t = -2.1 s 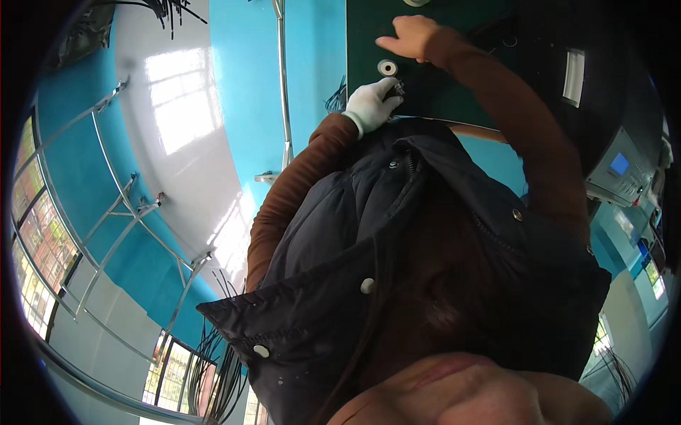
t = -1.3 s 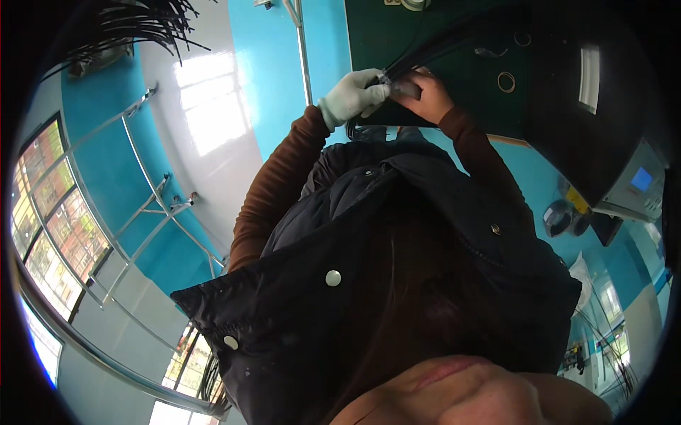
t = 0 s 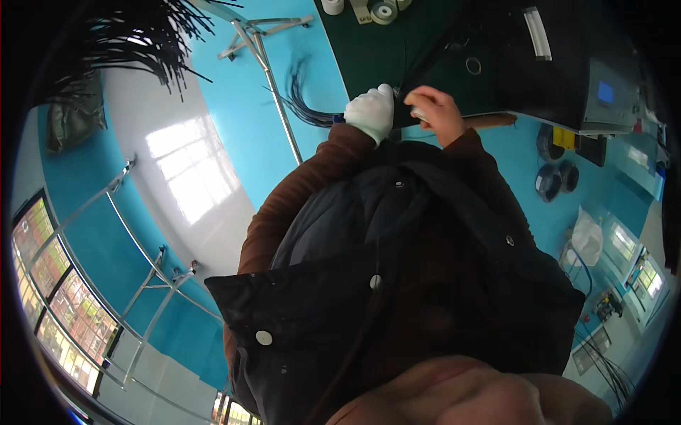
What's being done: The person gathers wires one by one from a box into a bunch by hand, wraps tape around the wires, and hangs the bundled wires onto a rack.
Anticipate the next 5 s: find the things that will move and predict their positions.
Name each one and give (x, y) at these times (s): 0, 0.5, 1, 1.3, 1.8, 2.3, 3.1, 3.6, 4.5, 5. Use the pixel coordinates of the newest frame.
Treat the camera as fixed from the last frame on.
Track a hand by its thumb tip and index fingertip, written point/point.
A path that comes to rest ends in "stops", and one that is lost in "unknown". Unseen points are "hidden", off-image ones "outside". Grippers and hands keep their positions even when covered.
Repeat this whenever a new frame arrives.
thick bundle of black wires: (402, 96) (424, 164) outside hidden hidden hidden hidden hidden hidden hidden
small roll of clear tape: (418, 113) hidden hidden hidden (113, 44) (362, 50) (411, 79) stops
left hand: (385, 104)/(379, 98) (430, 174)/(425, 166) unknown
right hand: (414, 100)/(408, 103) (431, 167)/(434, 172) (390, 313)/(388, 309) (232, 272)/(232, 262) (91, 63)/(99, 65) (348, 46)/(351, 46) (619, 123)/(628, 115) (521, 167)/(518, 165) (467, 205)/(464, 203) (482, 184)/(478, 180)

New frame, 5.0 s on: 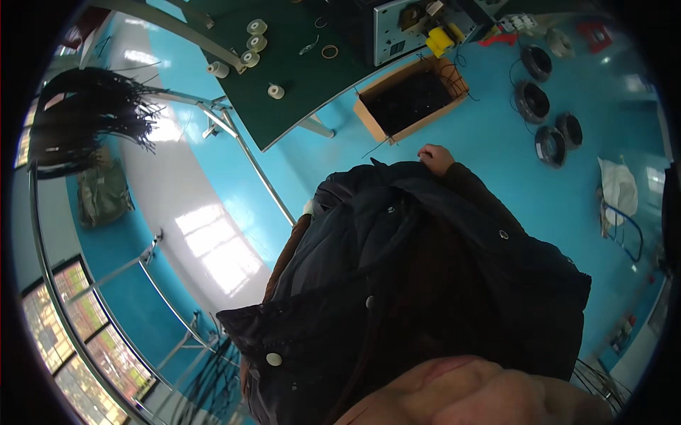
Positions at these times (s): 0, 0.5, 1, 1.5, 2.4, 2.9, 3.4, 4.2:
thin bunch of black wires: hidden hidden (387, 66) (371, 89) (377, 104) (306, 109) (312, 127) (314, 130)
left hand: (326, 201)/(323, 204) (330, 210)/(328, 215) (310, 199)/(310, 205) (291, 183)/(291, 191) (346, 107)/(349, 104) (312, 106)/(315, 93) (314, 128)/(319, 117) (318, 131)/(322, 128)
right hand: (421, 155)/(419, 154) (405, 106)/(403, 99) (406, 54)/(394, 51) (398, 64)/(392, 67) (368, 104)/(366, 111) (389, 109)/(388, 108) (408, 59)/(404, 60) (409, 54)/(402, 57)

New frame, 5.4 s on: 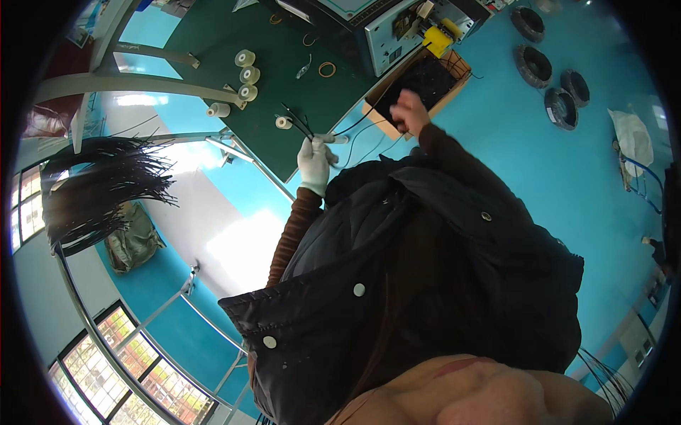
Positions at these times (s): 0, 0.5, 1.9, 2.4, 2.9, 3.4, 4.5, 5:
thin bunch of black wires: (314, 142) (299, 169) (342, 125) (339, 135) (342, 141) (338, 142) (321, 137) (326, 142)
left hand: (316, 137)/(330, 142) (305, 170)/(309, 172) (350, 121)/(362, 125) (341, 132)/(356, 135) (346, 143)/(359, 147) (347, 138)/(360, 141) (323, 134)/(339, 143) (336, 139)/(348, 148)
right hand: (392, 106)/(395, 95) (394, 69)/(391, 76) (370, 156)/(372, 154) (356, 130)/(352, 127) (397, 67)/(394, 73) (399, 69)/(396, 74) (404, 85)/(407, 81) (394, 69)/(387, 76)

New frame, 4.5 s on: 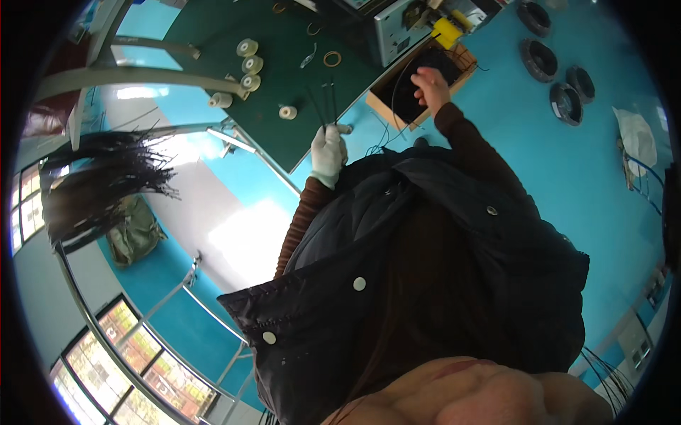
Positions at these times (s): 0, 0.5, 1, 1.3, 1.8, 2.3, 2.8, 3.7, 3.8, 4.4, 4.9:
thin bunch of black wires: (328, 125) (333, 131) (338, 125) (342, 121) (346, 117) (323, 137) (338, 141) (335, 131) (334, 129) (323, 130) (333, 142)
left hand: (330, 123)/(346, 132) (344, 128)/(356, 137) (347, 123)/(360, 127) (351, 117)/(362, 116) (355, 113)/(368, 115) (335, 132)/(343, 133) (352, 144)/(348, 145) (348, 126)/(358, 124) (350, 124)/(358, 121) (334, 123)/(347, 132) (349, 143)/(363, 149)
right hand: (414, 75)/(417, 71) (404, 58)/(396, 65) (400, 73)/(392, 81) (392, 98)/(387, 107) (369, 149)/(378, 148) (411, 66)/(407, 59) (405, 57)/(397, 62) (387, 102)/(386, 107) (374, 127)/(377, 127) (393, 116)/(394, 118) (405, 55)/(401, 61)

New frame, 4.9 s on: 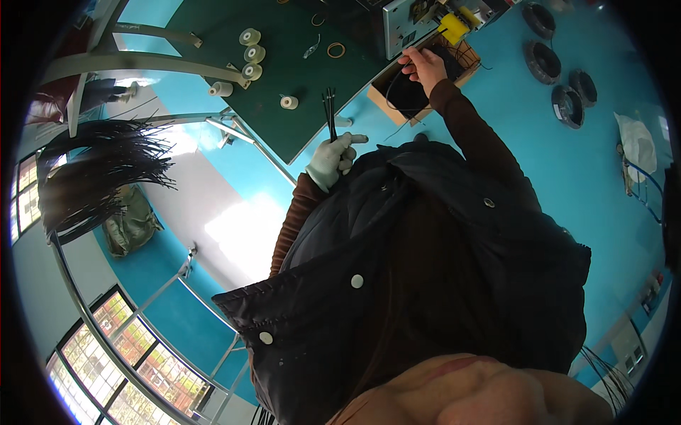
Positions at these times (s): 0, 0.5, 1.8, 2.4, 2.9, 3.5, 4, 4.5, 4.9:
thin bunch of black wires: (333, 134) hidden (327, 151) (315, 185) (304, 168) (314, 135) (330, 137) (324, 149) (322, 152)
right hand: (408, 49)/(403, 55) (395, 67)/(389, 73) (403, 102)/(400, 97) (408, 45)/(398, 50) (398, 52)/(393, 56) (352, 148)/(357, 151) (355, 159)/(357, 154) (412, 54)/(415, 47) (411, 44)/(404, 48)

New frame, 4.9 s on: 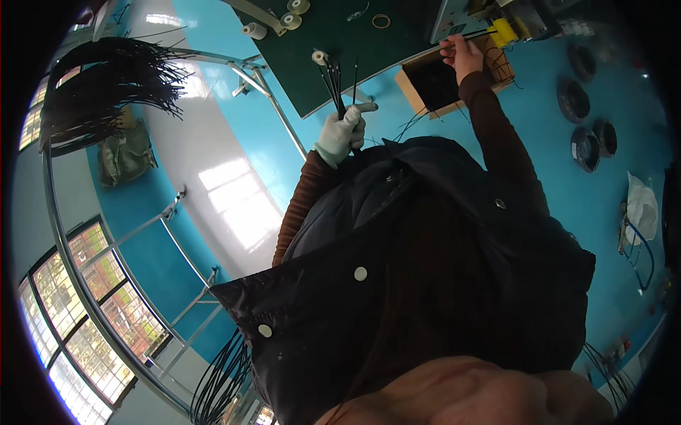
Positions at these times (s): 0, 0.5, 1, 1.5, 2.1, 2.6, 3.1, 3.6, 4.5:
thin bunch of black wires: (342, 110) (346, 106) (350, 99) (340, 103) (335, 109) (336, 108) (342, 92) (344, 97) (339, 109)
left hand: (356, 105)/(374, 112) (361, 103)/(377, 108) (365, 94)/(375, 88) (355, 99)/(370, 97) (353, 105)/(364, 106) (354, 103)/(367, 103) (357, 86)/(368, 80) (360, 93)/(375, 94) (357, 106)/(368, 106)
right hand: (456, 36)/(448, 39) (449, 42)/(439, 48) (374, 112)/(376, 115) (422, 89)/(423, 90) (436, 45)/(424, 52) (433, 51)/(424, 60) (385, 114)/(390, 118) (379, 133)/(385, 133) (441, 37)/(435, 41)

